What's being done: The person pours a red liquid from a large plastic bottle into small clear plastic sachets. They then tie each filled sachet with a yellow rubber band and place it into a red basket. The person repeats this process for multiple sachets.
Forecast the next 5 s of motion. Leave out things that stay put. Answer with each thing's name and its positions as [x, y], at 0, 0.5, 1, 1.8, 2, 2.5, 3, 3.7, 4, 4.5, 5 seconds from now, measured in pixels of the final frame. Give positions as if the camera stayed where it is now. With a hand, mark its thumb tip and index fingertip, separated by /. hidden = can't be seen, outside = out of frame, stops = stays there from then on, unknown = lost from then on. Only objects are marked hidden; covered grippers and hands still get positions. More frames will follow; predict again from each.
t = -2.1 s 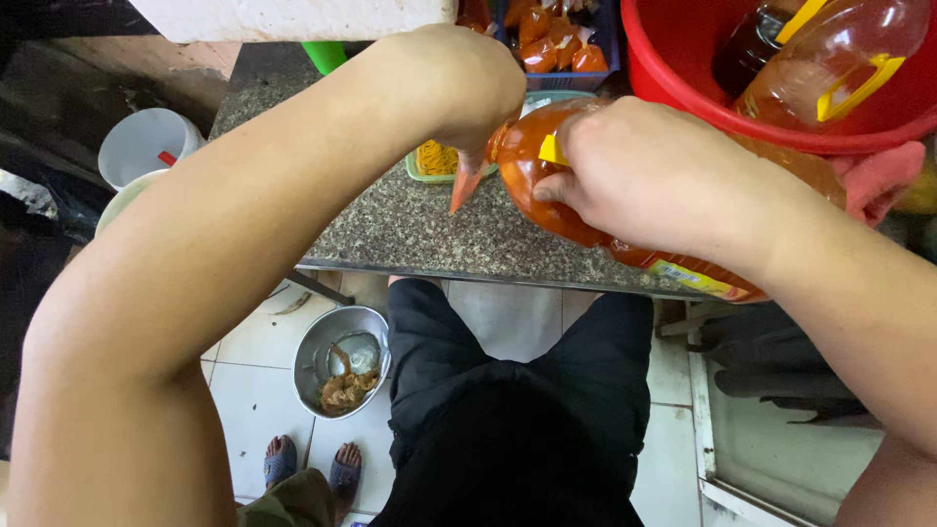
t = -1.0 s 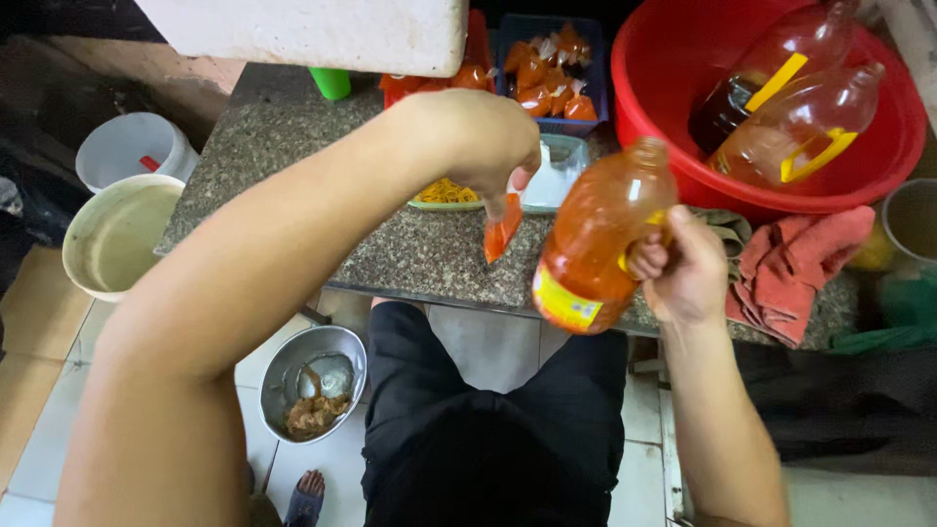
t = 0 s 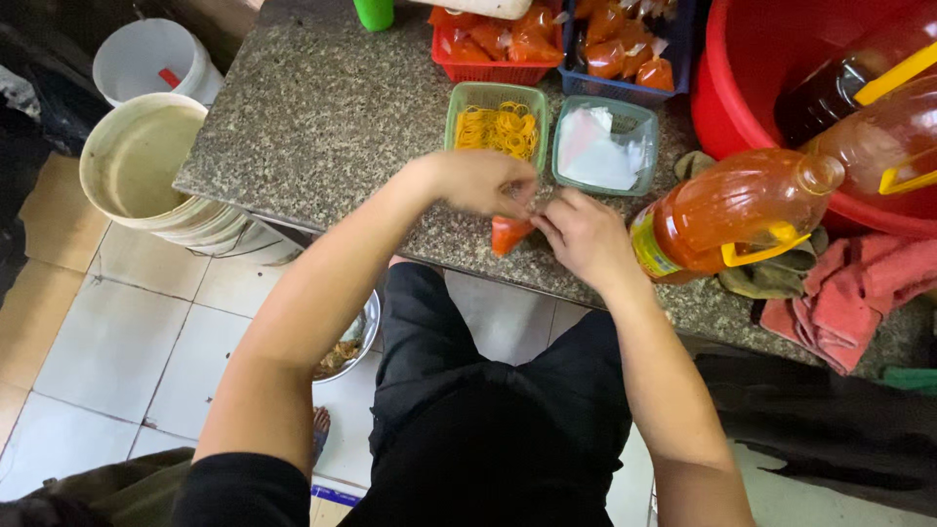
small clear plastic sachet: [509, 230] [513, 232] [497, 225] [482, 213] [498, 223] [567, 226] [612, 243] [550, 293] [544, 267] [535, 225] [554, 239]
left hand: [526, 225]/[528, 199] [521, 217]/[517, 211] [505, 198]/[496, 204] [485, 178]/[483, 156] [508, 176]/[510, 158] [572, 203]/[566, 200] [608, 239]/[607, 229] [571, 259]/[578, 245] [563, 249]/[561, 214] [532, 270]/[524, 256] [536, 280]/[554, 240]
right hand: [536, 225]/[542, 215] [535, 209]/[540, 205] [512, 144]/[506, 134] [515, 147]/[516, 145] [516, 176]/[515, 165] [517, 292]/[509, 318] [578, 280]/[564, 302] [622, 248]/[608, 261] [550, 271]/[557, 240] [536, 257]/[529, 239] [587, 243]/[576, 233]

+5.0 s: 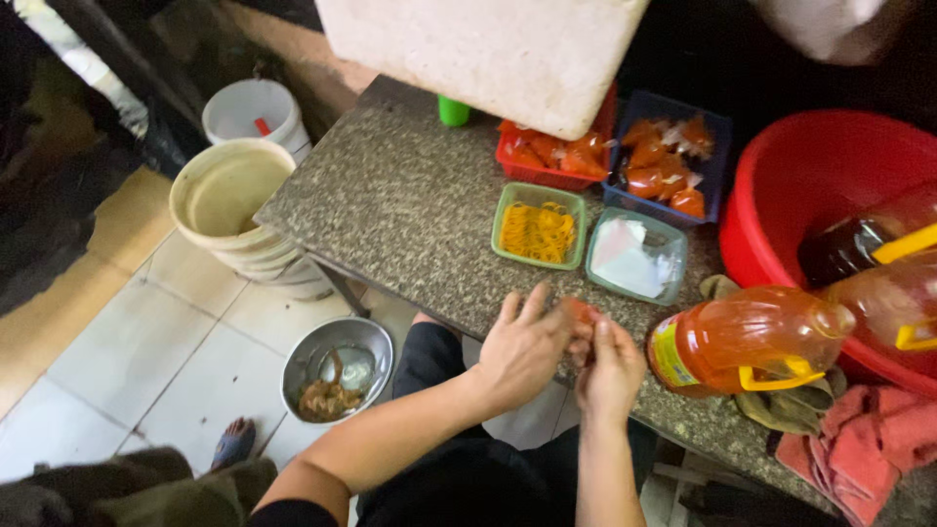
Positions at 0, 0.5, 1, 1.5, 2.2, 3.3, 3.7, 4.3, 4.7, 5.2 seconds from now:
small clear plastic sachet: [580, 315] [579, 308] [580, 340] [562, 343] [678, 188] [709, 165] stops
small clear plastic sachet: hidden hidden hidden hidden hidden [582, 325] [573, 338] [554, 350] [567, 344] [594, 351]
left hand: [556, 349]/[579, 316] [551, 338]/[596, 310] [559, 337]/[579, 322] [542, 330]/[587, 313] [528, 314]/[533, 278] [564, 311]/[580, 282] [561, 341]/[570, 334] [556, 339]/[557, 342] [557, 337]/[557, 337] [577, 357]/[592, 345]
right hand: [607, 327]/[598, 316] [584, 339]/[585, 328] [596, 323]/[582, 318] [578, 331]/[571, 318] [649, 199]/[718, 173] [611, 308]/[605, 301] [563, 352]/[579, 325] [566, 350]/[574, 341] [580, 349]/[588, 337] [603, 349]/[608, 341]

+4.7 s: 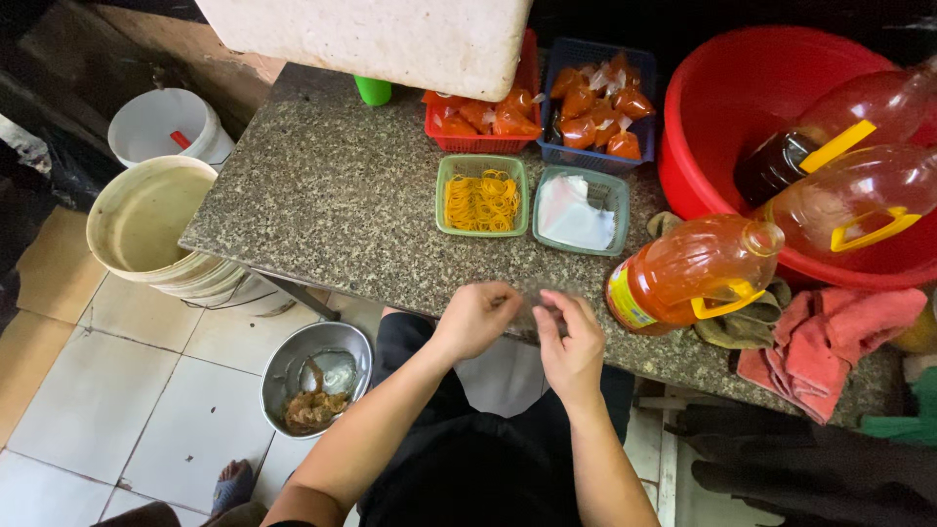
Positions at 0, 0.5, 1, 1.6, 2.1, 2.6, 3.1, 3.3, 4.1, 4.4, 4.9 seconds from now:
large plastic bottle of red sauce with yellow handle: [693, 272] [693, 272] [693, 272] [676, 292] [720, 308] [720, 308] [713, 311] [720, 313] [677, 267] [696, 255] [696, 255]
small clear plastic sachet: [527, 307] [552, 309] [569, 289] [579, 246] [563, 252] [522, 245] [524, 251] [533, 250] [516, 270] [504, 271] [504, 278]
left hand: [517, 303]/[518, 303] [537, 319]/[549, 304] [546, 301]/[555, 281] [561, 239]/[571, 215] [550, 243]/[577, 210] [509, 245]/[529, 202] [512, 249]/[536, 205] [520, 247]/[550, 202] [504, 267]/[528, 236] [496, 275]/[508, 248] [504, 277]/[517, 249]
right hand: [539, 310]/[545, 297] [561, 306]/[564, 296] [678, 305]/[727, 308] [664, 281]/[689, 282] [621, 284]/[669, 270] [610, 281]/[653, 285] [602, 286]/[655, 270] [612, 285]/[665, 265] [742, 277]/[713, 289] [658, 288]/[668, 284] [523, 269]/[536, 265]

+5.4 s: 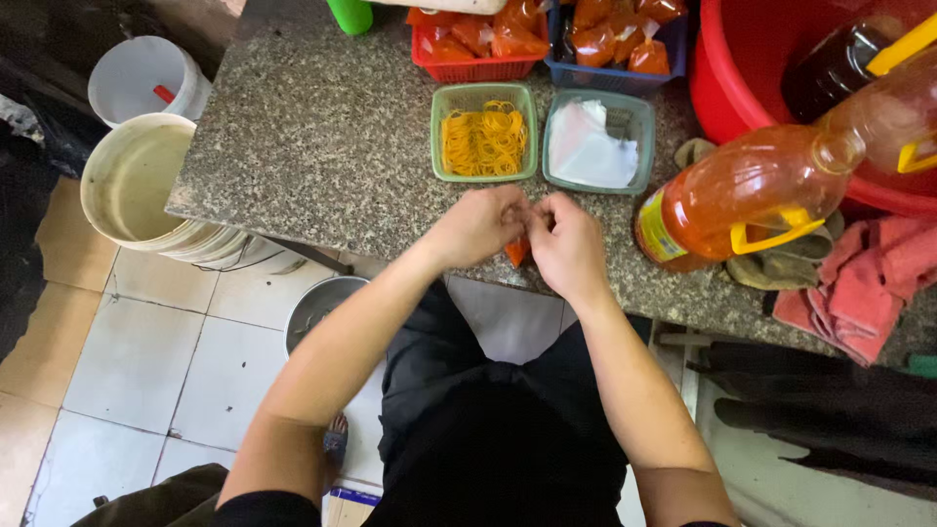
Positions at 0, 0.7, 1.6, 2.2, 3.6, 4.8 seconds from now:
small clear plastic sachet: [517, 244] [476, 235] [543, 287] [540, 281] [559, 215] [536, 252]
left hand: [519, 225]/[521, 213] [478, 201]/[477, 202] [552, 248]/[549, 236] [556, 245]/[552, 238] [505, 245]/[511, 240] [518, 264]/[562, 221]
right hand: [530, 213]/[534, 216] [505, 131]/[503, 135] [493, 222]/[485, 233] [620, 212]/[595, 233] [545, 239]/[535, 227] [556, 238]/[551, 233]

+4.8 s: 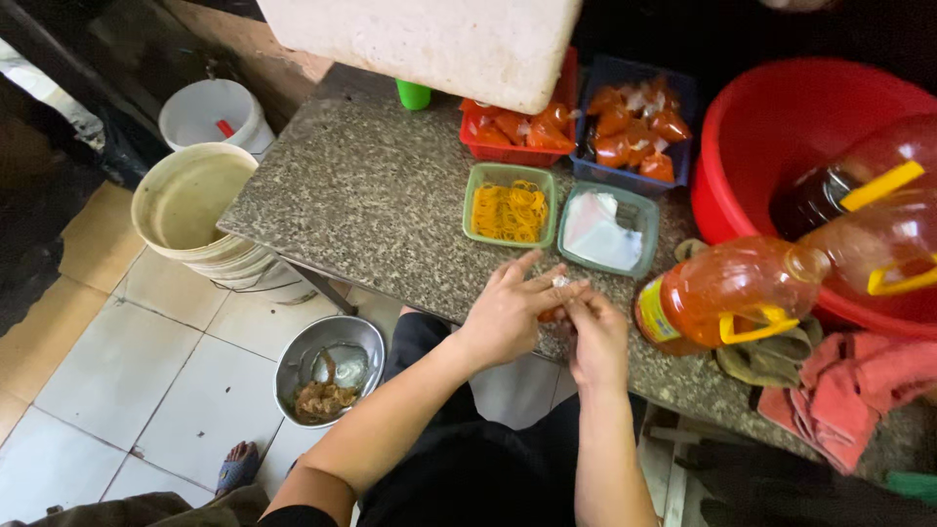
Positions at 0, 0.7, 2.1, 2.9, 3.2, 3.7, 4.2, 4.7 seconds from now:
small clear plastic sachet: [553, 305] [541, 324] [542, 315] [602, 125] stops
small clear plastic sachet: hidden hidden hidden hidden hidden [557, 298] [548, 279] [546, 268]
left hand: [539, 309]/[584, 277] [520, 330]/[531, 328] [529, 301]/[546, 281] [476, 272]/[471, 240] [477, 277]/[480, 248] [514, 266]/[523, 243] [515, 276]/[519, 274] [524, 321]/[547, 297]
right hand: [571, 297]/[567, 293] [563, 305]/[546, 297] [532, 324]/[538, 287] [574, 198]/[596, 166] [583, 272]/[588, 251] [587, 271]/[584, 269] [608, 239]/[606, 234] [558, 288]/[553, 271]

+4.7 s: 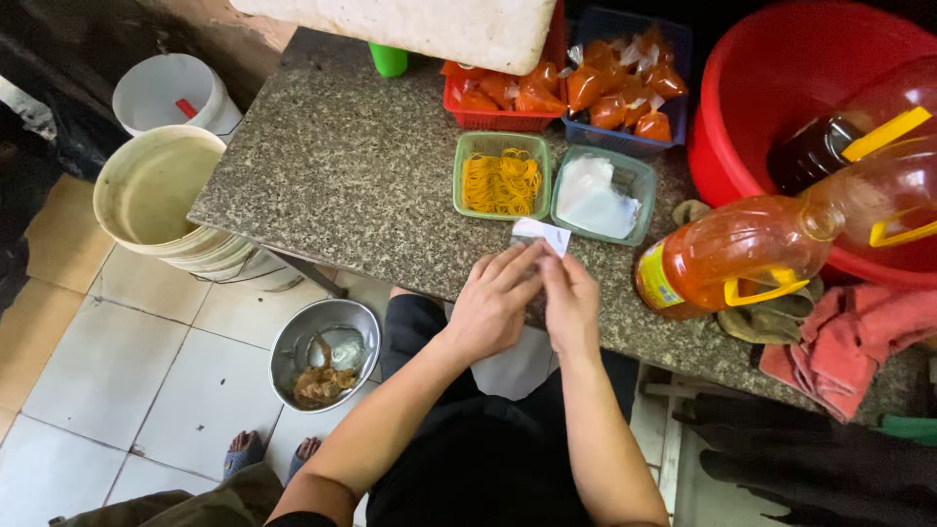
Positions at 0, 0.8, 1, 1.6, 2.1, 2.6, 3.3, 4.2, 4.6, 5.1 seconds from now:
large plastic bottle of red sauce with yellow handle: [736, 255] [736, 255] [736, 255] [736, 255] [736, 255] [728, 290] [804, 320] [843, 343] [845, 344] [835, 354]
small clear plastic sachet: [539, 242] [544, 320] [549, 310] [583, 307] [574, 283] [619, 228] [580, 236] [589, 247] [599, 250] [607, 252]
left hand: [519, 298]/[542, 273] [533, 306]/[540, 313] [526, 295]/[540, 300] [566, 316]/[584, 296] [560, 304]/[567, 267] [602, 217]/[613, 183] [579, 226]/[606, 191] [588, 236]/[624, 193] [594, 241]/[632, 202] [597, 247]/[634, 206]
right hand: [551, 262]/[546, 243] [554, 312]/[560, 304] [572, 310]/[575, 305] [596, 306]/[598, 301] [743, 293]/[785, 288] [721, 269]/[741, 277] [668, 278]/[717, 268] [688, 294]/[754, 284] [695, 295]/[765, 291] [704, 301]/[771, 285]

